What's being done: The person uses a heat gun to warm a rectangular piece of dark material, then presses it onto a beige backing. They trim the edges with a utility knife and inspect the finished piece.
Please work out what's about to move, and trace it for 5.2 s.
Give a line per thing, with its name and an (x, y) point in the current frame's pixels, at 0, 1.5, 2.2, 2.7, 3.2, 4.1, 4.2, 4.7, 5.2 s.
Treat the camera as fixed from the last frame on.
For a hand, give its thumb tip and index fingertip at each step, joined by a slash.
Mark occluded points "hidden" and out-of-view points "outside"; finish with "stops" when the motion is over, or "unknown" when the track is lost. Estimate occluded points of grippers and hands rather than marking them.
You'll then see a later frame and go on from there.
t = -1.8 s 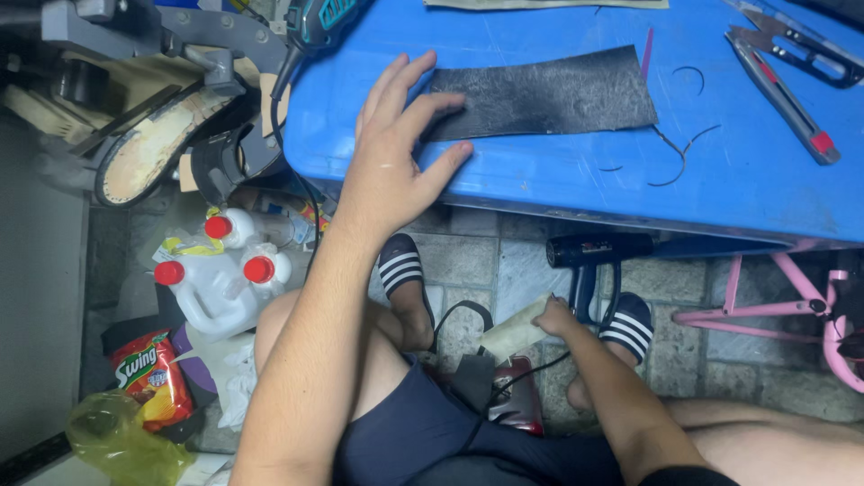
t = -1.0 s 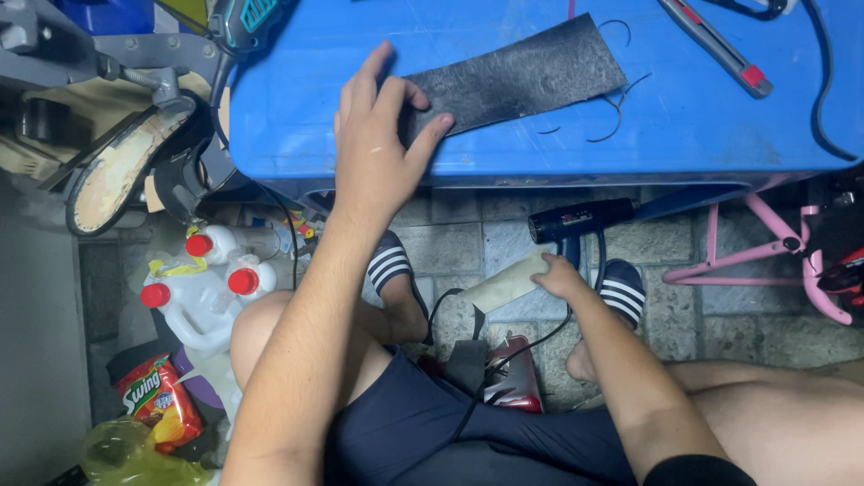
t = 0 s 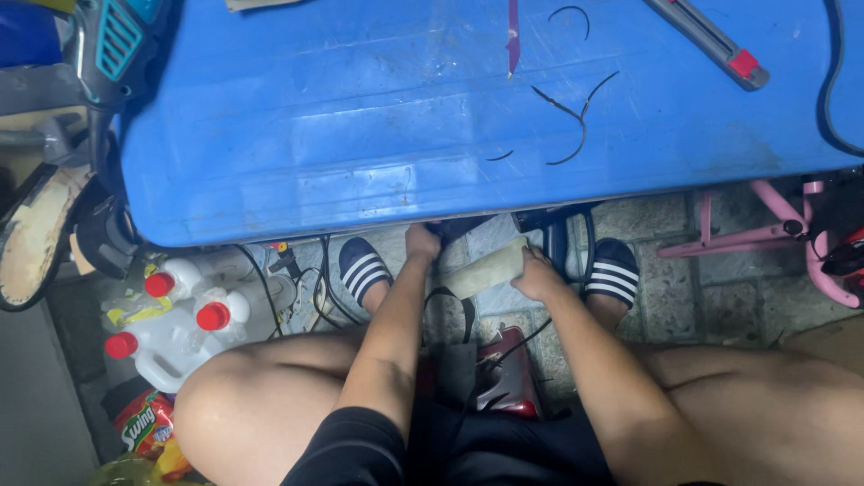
dark rectangular sheet: (459, 227) (479, 209) stops
dark blue heat gun: (551, 220) (521, 252) (501, 317) (515, 310) (520, 293) (517, 292) (518, 290) (526, 289) (516, 281)
blue plastic table: (493, 92) (493, 92) (493, 92) (493, 92) (493, 92) (500, 67) (504, 53) (516, 34) (517, 44)
left hand: (438, 224)/(436, 215) (468, 248)/(452, 256) (519, 295)/(502, 310) (508, 278)/(474, 284) (447, 314)/(424, 271) (386, 169)/(432, 150) (397, 161)/(434, 145) (402, 131)/(436, 118) (440, 248)/(434, 224)
right hand: (509, 282)/(525, 242) (538, 294)/(553, 252) (526, 346)/(528, 320) (533, 341)/(545, 301) (534, 324)/(545, 290) (533, 324)/(542, 289) (534, 324)/(543, 289) (540, 323)/(551, 288) (530, 312)/(537, 280)

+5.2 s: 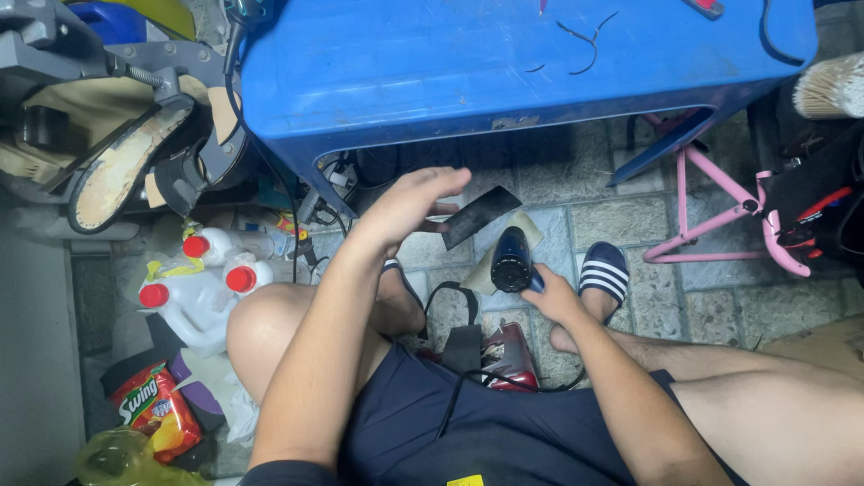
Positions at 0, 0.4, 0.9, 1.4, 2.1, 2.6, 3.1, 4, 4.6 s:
beige backing strip: (494, 254) (494, 254) (494, 254) (494, 254) (494, 254) (507, 238) (508, 240) (507, 275) (507, 275)
dark blue heat gun: (512, 262) (503, 274) (508, 277) (537, 260) (547, 255) (560, 240) (565, 239) (488, 284) (561, 262)
left hand: (458, 176)/(450, 175) (440, 252)/(410, 234) (447, 247)/(419, 229) (462, 263)/(462, 253) (477, 227)/(471, 229) (473, 235)/(470, 225) (468, 235)/(466, 230) (428, 272)/(426, 246) (463, 282)/(461, 269)
right hand: (523, 292)/(530, 266) (514, 302)/(513, 284) (514, 306)/(523, 286) (529, 282)/(547, 269) (537, 279)/(551, 274) (547, 265)/(562, 261) (552, 262)/(568, 260) (491, 314)/(501, 305) (549, 289)/(569, 285)

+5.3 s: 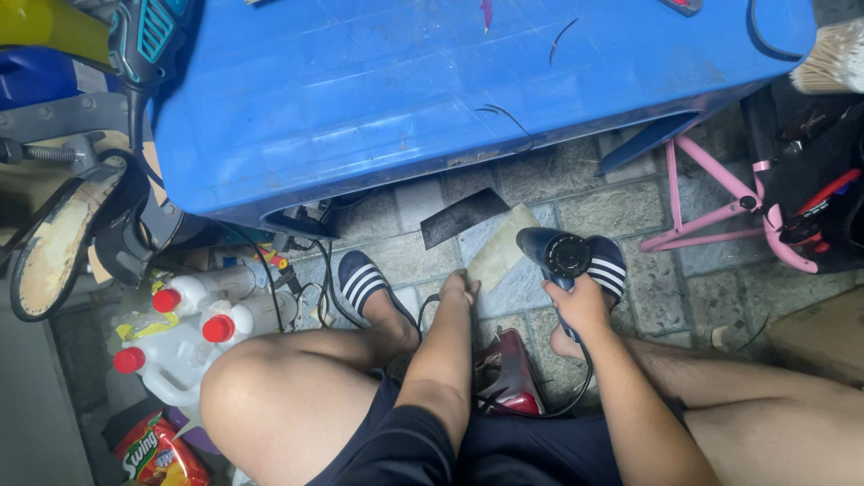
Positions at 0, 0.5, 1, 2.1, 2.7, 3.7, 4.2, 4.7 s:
beige backing strip: (497, 252) (475, 250) (473, 266) stops
dark blue heat gun: (556, 252) (515, 253) (502, 257) (548, 231) (491, 242) (529, 244) (556, 227) (510, 236)
left hand: (464, 264)/(462, 267) (407, 246)/(411, 251) (434, 303)/(433, 272) (417, 310)/(415, 273) (403, 307)/(412, 273) (395, 315)/(414, 273) (393, 312)/(413, 273) (388, 312)/(410, 274)
right hand: (544, 284)/(554, 283) (507, 285)/(522, 281) (499, 292)/(510, 287) (538, 261)/(561, 255) (487, 273)/(502, 262) (524, 275)/(545, 265) (542, 256)/(565, 249) (499, 266)/(508, 273)

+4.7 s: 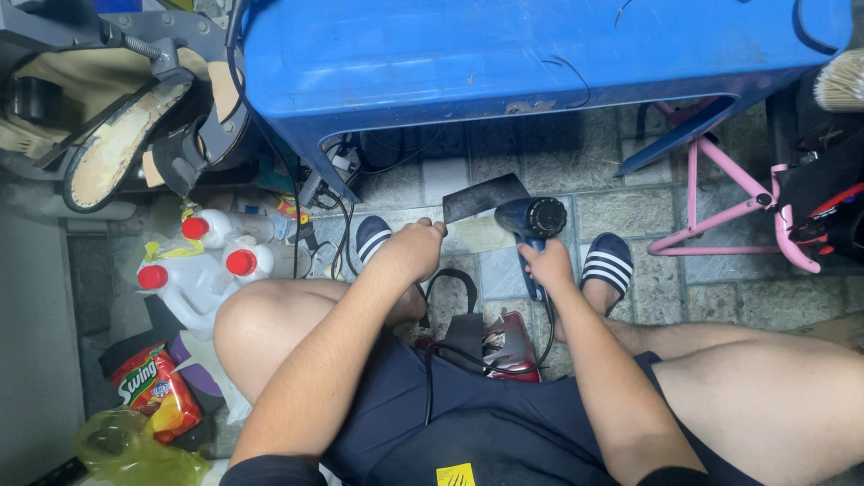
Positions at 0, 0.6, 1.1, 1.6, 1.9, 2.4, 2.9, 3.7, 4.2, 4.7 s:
dark blue heat gun: (533, 219) (502, 238) (572, 231) (572, 225) (576, 221) (516, 220) (491, 230) (559, 236) (583, 225) (582, 226)
left hand: (416, 258)/(440, 230) (417, 263)/(439, 232) (419, 262)/(441, 230) (420, 255)/(442, 228) (419, 258)/(439, 229) (425, 263)/(436, 246) (429, 260)/(436, 246) stops
right hand: (520, 245)/(527, 255) (499, 270)/(507, 268) (560, 260)/(576, 260) (556, 251)/(570, 250) (556, 245)/(567, 250) (505, 248)/(518, 248) (488, 261)/(498, 256) (547, 262)/(559, 265) (566, 251)/(579, 254) (564, 251)/(577, 255)

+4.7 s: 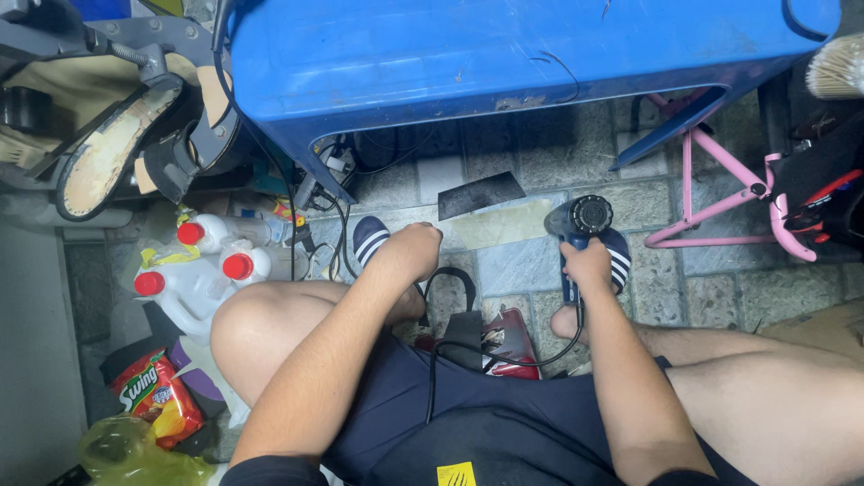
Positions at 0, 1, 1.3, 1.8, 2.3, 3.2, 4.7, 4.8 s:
dark blue heat gun: (579, 219) (508, 222) (492, 228) (505, 242) (561, 234) (528, 216) (572, 215) (563, 214)
right hand: (562, 244)/(575, 248) (500, 251)/(512, 249) (487, 258)/(498, 255) (504, 274)/(512, 275) (551, 262)/(565, 262) (518, 245)/(531, 248) (555, 241)/(566, 243) (546, 239)/(558, 243)

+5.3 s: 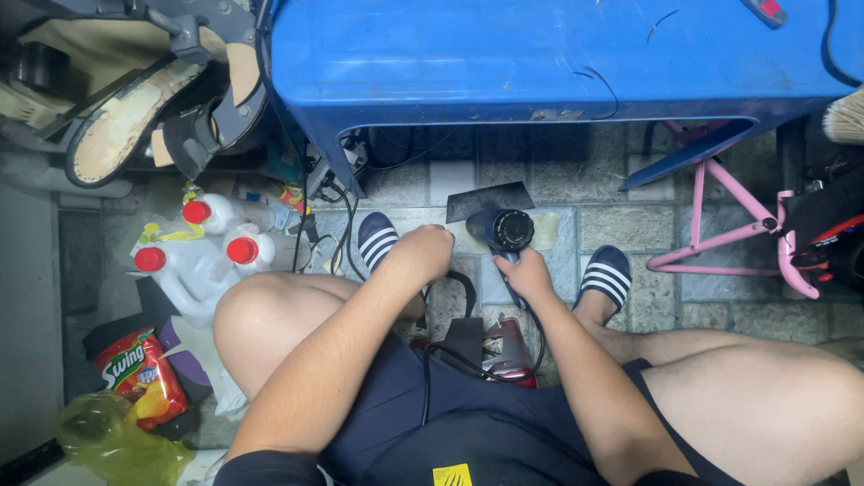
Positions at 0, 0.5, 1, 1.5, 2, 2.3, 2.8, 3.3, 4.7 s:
dark blue heat gun: (502, 229) (539, 248) (583, 231) (539, 200) (482, 208) (493, 209) (537, 205) (535, 206) (492, 227)
left hand: (429, 270)/(437, 259) (453, 254)/(458, 245) (441, 260)/(449, 248) (428, 261)/(435, 248) (421, 260)/(426, 253) (425, 261)/(432, 251) (464, 244)/(469, 235) (462, 254)/(465, 236) (432, 238)/(432, 225)
right hand: (495, 259)/(508, 258) (531, 276)/(542, 279) (562, 255)/(573, 262) (521, 224)/(533, 230) (472, 235)/(486, 237) (483, 238)/(494, 242) (519, 237)/(534, 242) (518, 231)/(529, 238) (485, 257)/(495, 257)

